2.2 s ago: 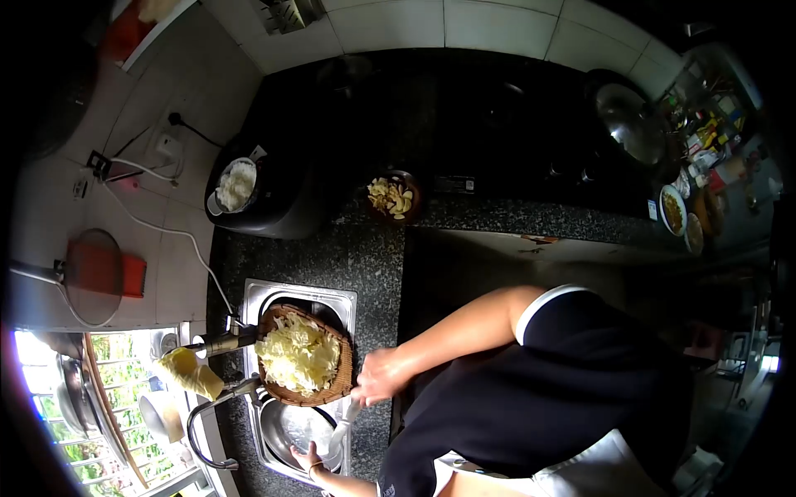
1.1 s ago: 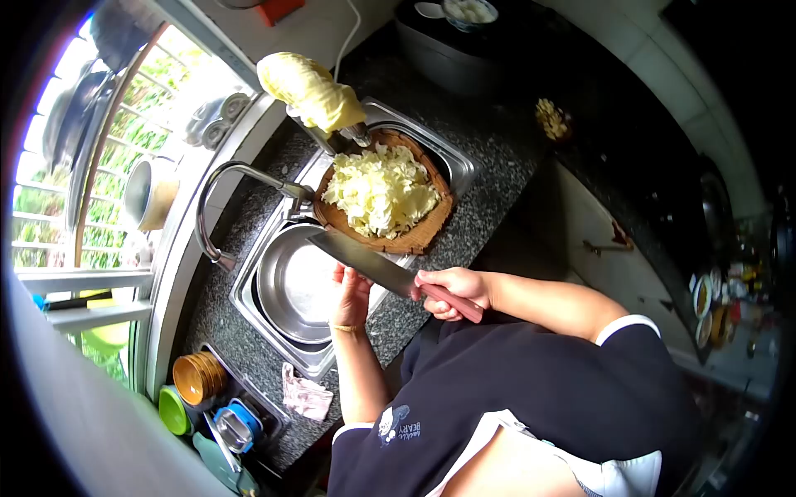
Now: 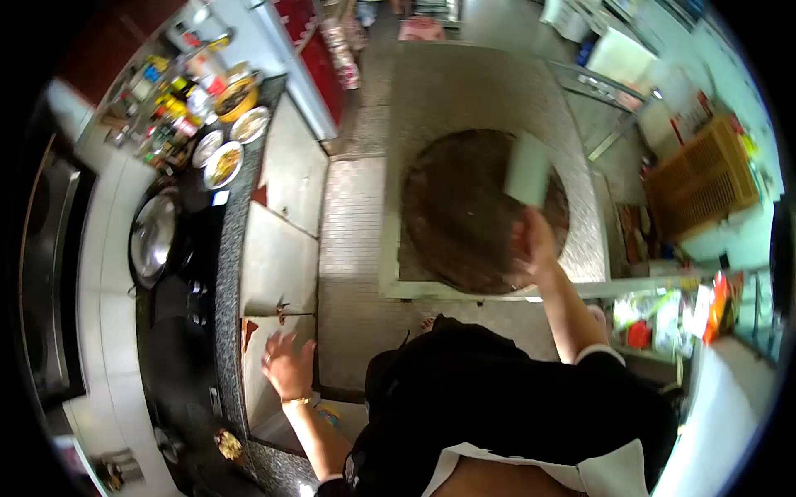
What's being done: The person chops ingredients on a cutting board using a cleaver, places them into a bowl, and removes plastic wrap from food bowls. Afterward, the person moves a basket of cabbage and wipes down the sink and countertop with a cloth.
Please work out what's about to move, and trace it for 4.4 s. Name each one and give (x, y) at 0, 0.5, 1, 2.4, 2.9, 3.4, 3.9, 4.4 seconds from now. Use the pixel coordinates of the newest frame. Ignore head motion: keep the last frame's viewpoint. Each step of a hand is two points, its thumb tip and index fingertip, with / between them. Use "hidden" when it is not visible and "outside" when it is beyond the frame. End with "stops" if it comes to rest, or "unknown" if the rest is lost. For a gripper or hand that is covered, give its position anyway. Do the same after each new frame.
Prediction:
cleaver with reddish handle: (527, 184) (485, 135) (316, 66) hidden hidden hidden hidden hidden
patterned bowl of shredded vegetables: (250, 124) (250, 124) (250, 124) (250, 124) (240, 134) (241, 138) (244, 129) (244, 126)
clear plastic wrap: (250, 124) (250, 124) (250, 124) (250, 124) (250, 124) (242, 139) (242, 127) (242, 124)
left hand: (301, 353)/(284, 347) (258, 294)/(248, 285) (219, 246)/(217, 239) (208, 175)/(202, 182) (234, 155)/(237, 160) (233, 156)/(236, 156) (227, 135)/(231, 132) (228, 144)/(229, 143)
right hand: (503, 203)/(494, 217) (460, 160)/(475, 160) (312, 109)/(326, 92) (176, 83)/(178, 79) (249, 114)/(251, 117) (251, 120)/(252, 121) (253, 110)/(250, 119) (244, 105)/(237, 114)

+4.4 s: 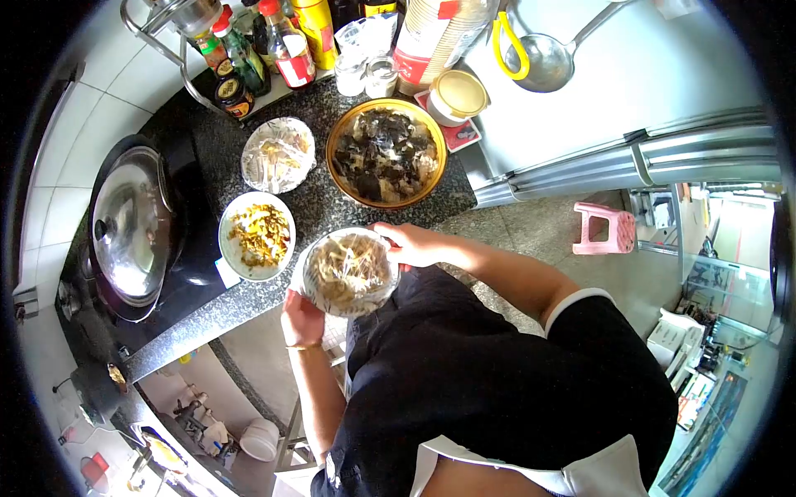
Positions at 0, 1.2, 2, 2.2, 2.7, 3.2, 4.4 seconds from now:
patterned bowl of shredded vegetables: (351, 271) (316, 251) (316, 257) (309, 261) (281, 281) stops
patterned bowl of yellow stir-fry with red pepper: (277, 155) (277, 155) (277, 155) (277, 155) (277, 155) (277, 155) (287, 299)
clear plastic wrap: (348, 273) (372, 272) (367, 270) (381, 266) (386, 261) (385, 261) (369, 316)
clear plastic wrap: (277, 155) (277, 155) (277, 155) (277, 155) (277, 155) (277, 155) (287, 299)
left hand: (300, 284)/(306, 276) (410, 324)/(402, 298) (402, 308)/(395, 288) (402, 303)/(400, 287) (403, 333)/(401, 317) (279, 236)/(271, 229) (225, 353)/(240, 317)
right hand: (387, 255)/(370, 233) (381, 248)/(372, 245) (378, 252)/(364, 257) (382, 262)/(369, 259) (396, 237)/(364, 238) (386, 248)/(380, 248) (325, 290)/(322, 279)

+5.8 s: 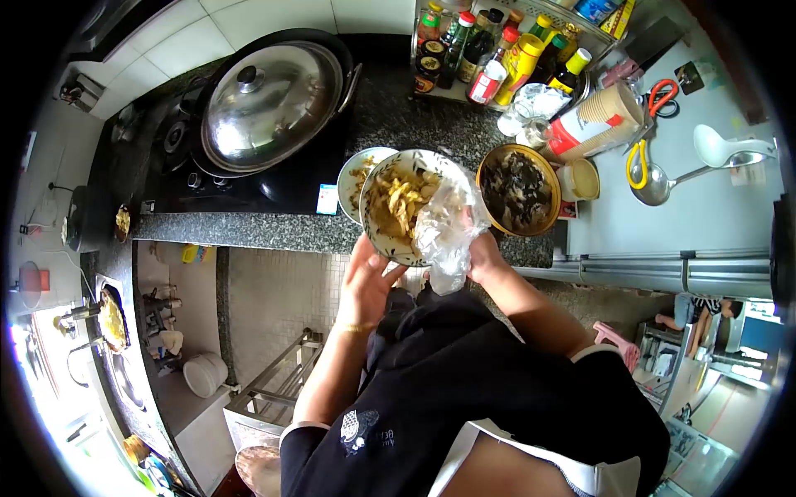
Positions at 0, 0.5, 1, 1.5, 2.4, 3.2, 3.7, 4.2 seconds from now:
patterned bowl of shredded vegetables: (476, 215) (476, 215) (476, 215) (476, 215) (453, 221) (435, 197) stops
patterned bowl of yellow stir-fry with red pepper: (414, 206) (416, 238) (410, 241) (359, 254) (378, 165) (356, 200) (367, 178) (368, 177)
clear plastic wrap: (448, 271) (479, 274) (494, 251) (501, 271) (461, 273) (451, 250) (488, 268) (492, 244)
clear plastic wrap: (448, 221) (462, 243) (497, 239) (501, 271) (461, 273) (450, 250) (488, 268) (490, 244)
left hand: (375, 258)/(382, 233) (388, 274)/(395, 248) (374, 271)/(384, 248) (325, 280)/(338, 261) (358, 188)/(366, 175) (338, 223)/(342, 212) (352, 206)/(344, 204) (446, 260)/(441, 254)
right hand: (468, 206)/(440, 205) (478, 231)/(476, 230) (536, 221)/(489, 213) (492, 263)/(489, 250) (460, 255)/(458, 246) (450, 232)/(446, 231) (494, 247)/(478, 242) (546, 238)/(490, 200)

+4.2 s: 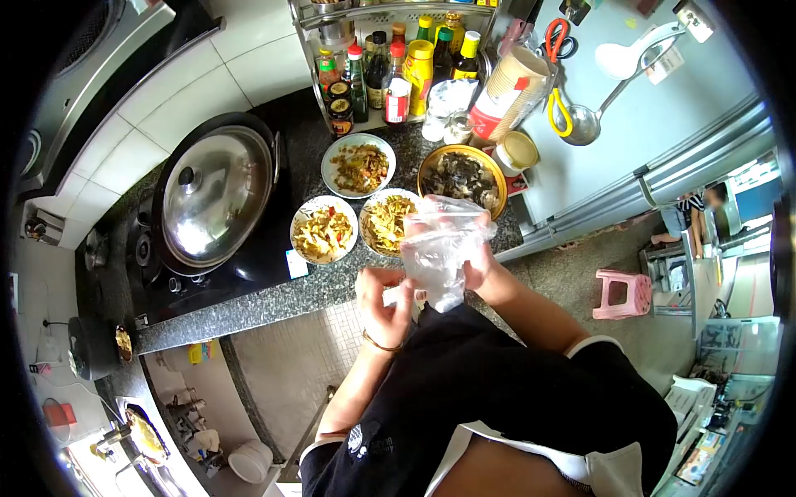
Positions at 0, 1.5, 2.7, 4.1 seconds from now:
clear plastic wrap: (442, 248) (398, 256) (392, 485) (678, 366)
clear plastic wrap: (442, 248) (398, 256) hidden hidden
left hand: (407, 278)/(401, 275) (406, 279)/(387, 257) outside (674, 356)/(675, 359)
right hand: (488, 222)/(426, 210) (409, 269)/(402, 259) (381, 460)/(372, 469) (675, 364)/(681, 369)

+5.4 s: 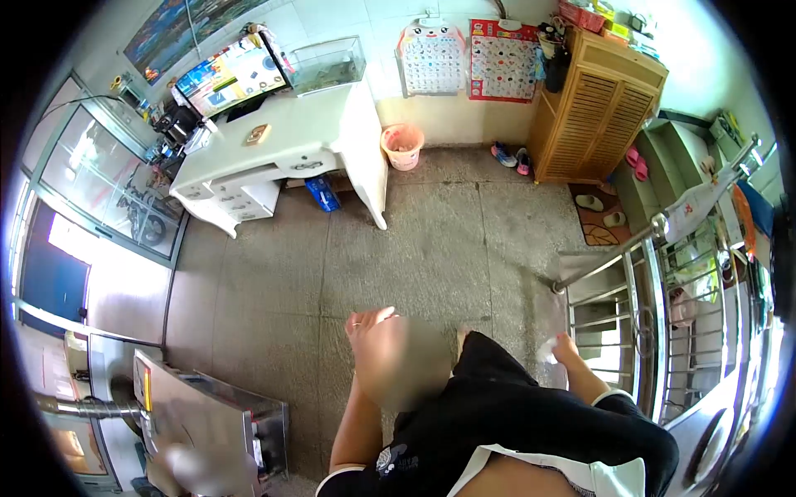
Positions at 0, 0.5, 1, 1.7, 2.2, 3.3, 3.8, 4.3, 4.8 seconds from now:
clear plastic wrap: (547, 352) (487, 204) (404, 99) hidden hidden hidden hidden hidden hidden
thin bamboo stick: hidden (328, 42) (328, 42) (328, 42) (328, 42) (317, 36) (322, 90) hidden hidden
left hand: (395, 319)/(390, 313) (363, 186)/(361, 184) (333, 124)/(332, 123) (335, 130)/(334, 132) (424, 219)/(426, 228) (417, 228)/(421, 238) (434, 219)/(434, 228) (473, 242)/(478, 249) (545, 262)/(548, 263)
right hand: (555, 347)/(556, 337) (493, 199)/(494, 197) (409, 97)/(411, 91) (406, 98)/(408, 99) (418, 113)/(419, 115) (346, 45)/(344, 41) (363, 82)/(362, 79) (380, 143)/(366, 140) (382, 252)/(376, 258)

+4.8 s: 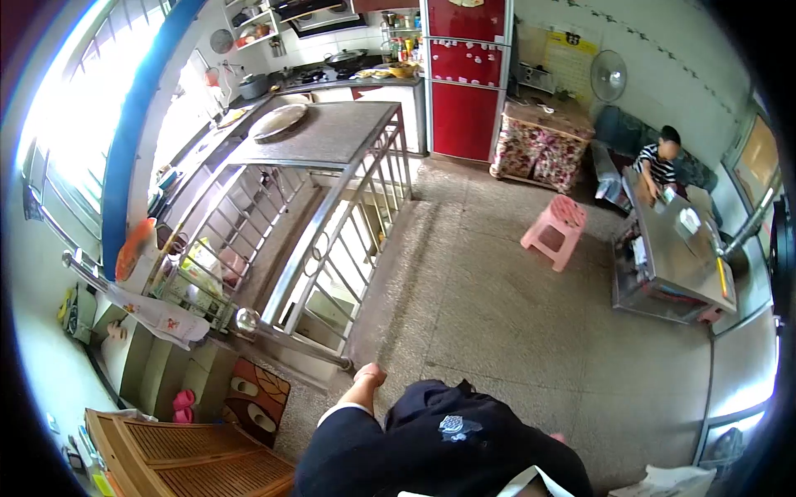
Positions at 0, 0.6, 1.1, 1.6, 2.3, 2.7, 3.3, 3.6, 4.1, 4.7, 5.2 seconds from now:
left hand: (381, 377)/(375, 377) (484, 236)/(481, 240) (506, 166)/(504, 169) (455, 127)/(455, 129) (421, 101)/(419, 100) (374, 80)/(372, 79) (330, 90)/(327, 90) (304, 96)/(298, 98) (267, 114)/(265, 119) (279, 107)/(279, 110) (250, 107)/(248, 111)
right hand: (551, 419)/(555, 415) (555, 311)/(557, 312) (544, 214)/(546, 218) (535, 178)/(535, 178) (457, 97)/(457, 99) (417, 95)/(417, 98) (355, 95)/(355, 98) (326, 94)/(325, 97) (292, 99)/(292, 101) (255, 110)/(255, 111) (241, 117)/(242, 117)

